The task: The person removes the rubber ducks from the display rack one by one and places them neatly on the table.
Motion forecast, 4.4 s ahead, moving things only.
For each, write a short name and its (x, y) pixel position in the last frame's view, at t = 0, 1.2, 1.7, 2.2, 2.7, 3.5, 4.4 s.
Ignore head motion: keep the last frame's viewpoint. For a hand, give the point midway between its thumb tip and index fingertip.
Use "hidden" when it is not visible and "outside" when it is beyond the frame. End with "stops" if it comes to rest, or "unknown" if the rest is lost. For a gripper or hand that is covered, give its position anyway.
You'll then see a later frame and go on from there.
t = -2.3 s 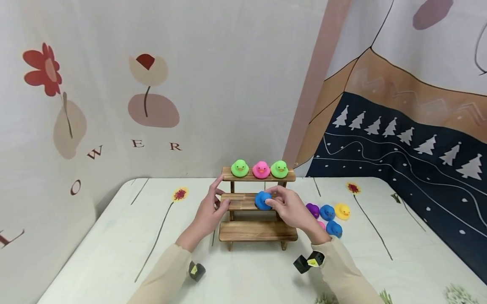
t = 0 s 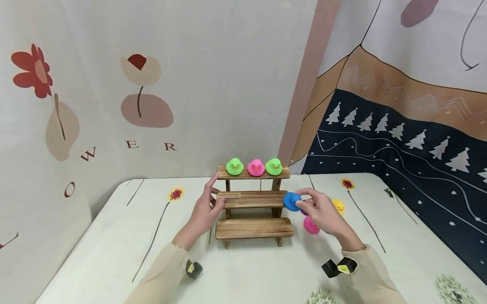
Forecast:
blue rubber duck: (292, 202) (313, 197) (327, 199) (337, 205) (343, 212) (343, 221) (342, 222)
right hand: (290, 199) (312, 193) (325, 195) (334, 200) (339, 209) (340, 218) (337, 209)

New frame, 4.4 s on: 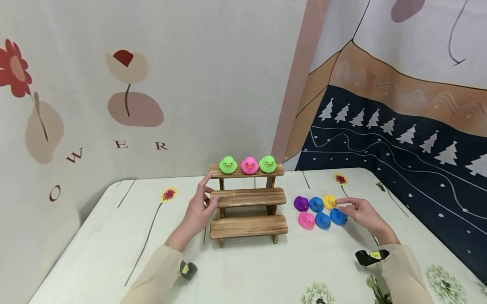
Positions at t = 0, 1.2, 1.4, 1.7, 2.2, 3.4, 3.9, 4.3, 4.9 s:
right hand: (331, 205) (304, 188) (299, 185) (295, 180) (285, 169) (265, 161) (264, 162) (266, 165) (270, 170)

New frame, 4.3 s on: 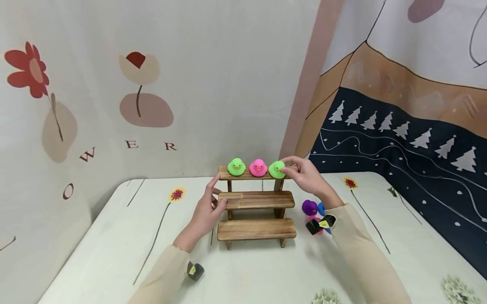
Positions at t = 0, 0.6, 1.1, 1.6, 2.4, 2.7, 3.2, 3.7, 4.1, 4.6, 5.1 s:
green rubber duck: (277, 170) (280, 175) (283, 180) (286, 188) (293, 199) (295, 201) (299, 205) (309, 213) (315, 221) (316, 233) (321, 240)
right hand: (275, 167) (279, 173) (281, 178) (284, 186) (290, 197) (293, 201) (297, 203) (305, 211) (311, 219) (313, 231) (317, 238)

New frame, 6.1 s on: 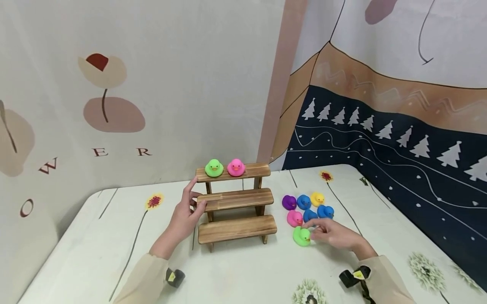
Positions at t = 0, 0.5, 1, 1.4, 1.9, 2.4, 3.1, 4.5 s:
right hand: (300, 233) (298, 226) (283, 214) (273, 206) (267, 195) (259, 182) (244, 171) (229, 162)

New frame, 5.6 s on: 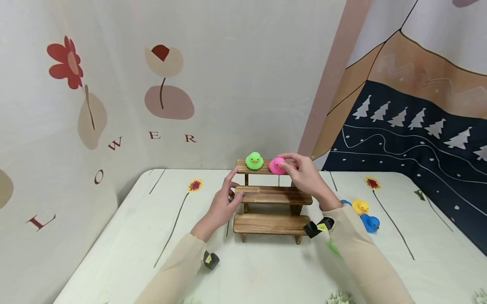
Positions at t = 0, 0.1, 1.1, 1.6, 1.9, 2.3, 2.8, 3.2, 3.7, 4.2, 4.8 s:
pink rubber duck: (278, 166) (278, 166) (281, 175) (287, 176) (289, 180) (294, 182) (302, 187) (309, 188) (319, 191) (326, 198) (333, 206)
right hand: (271, 162) (272, 163) (275, 171) (282, 173) (285, 176) (289, 179) (297, 184) (306, 186) (315, 189) (322, 196) (329, 205)

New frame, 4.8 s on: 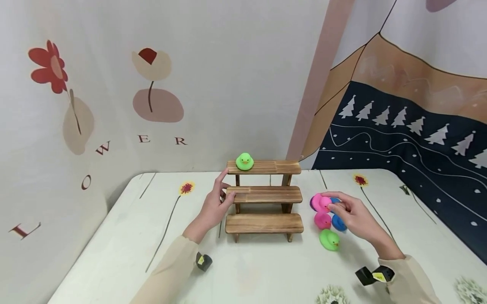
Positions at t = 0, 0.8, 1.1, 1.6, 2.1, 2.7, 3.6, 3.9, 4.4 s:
pink rubber duck: (322, 203) (331, 214) (335, 217) (343, 223) (348, 230) (348, 238) stops
right hand: (318, 202) (328, 211) (331, 215) (338, 220) (343, 228) (342, 235) (344, 231) (338, 223) (321, 217)

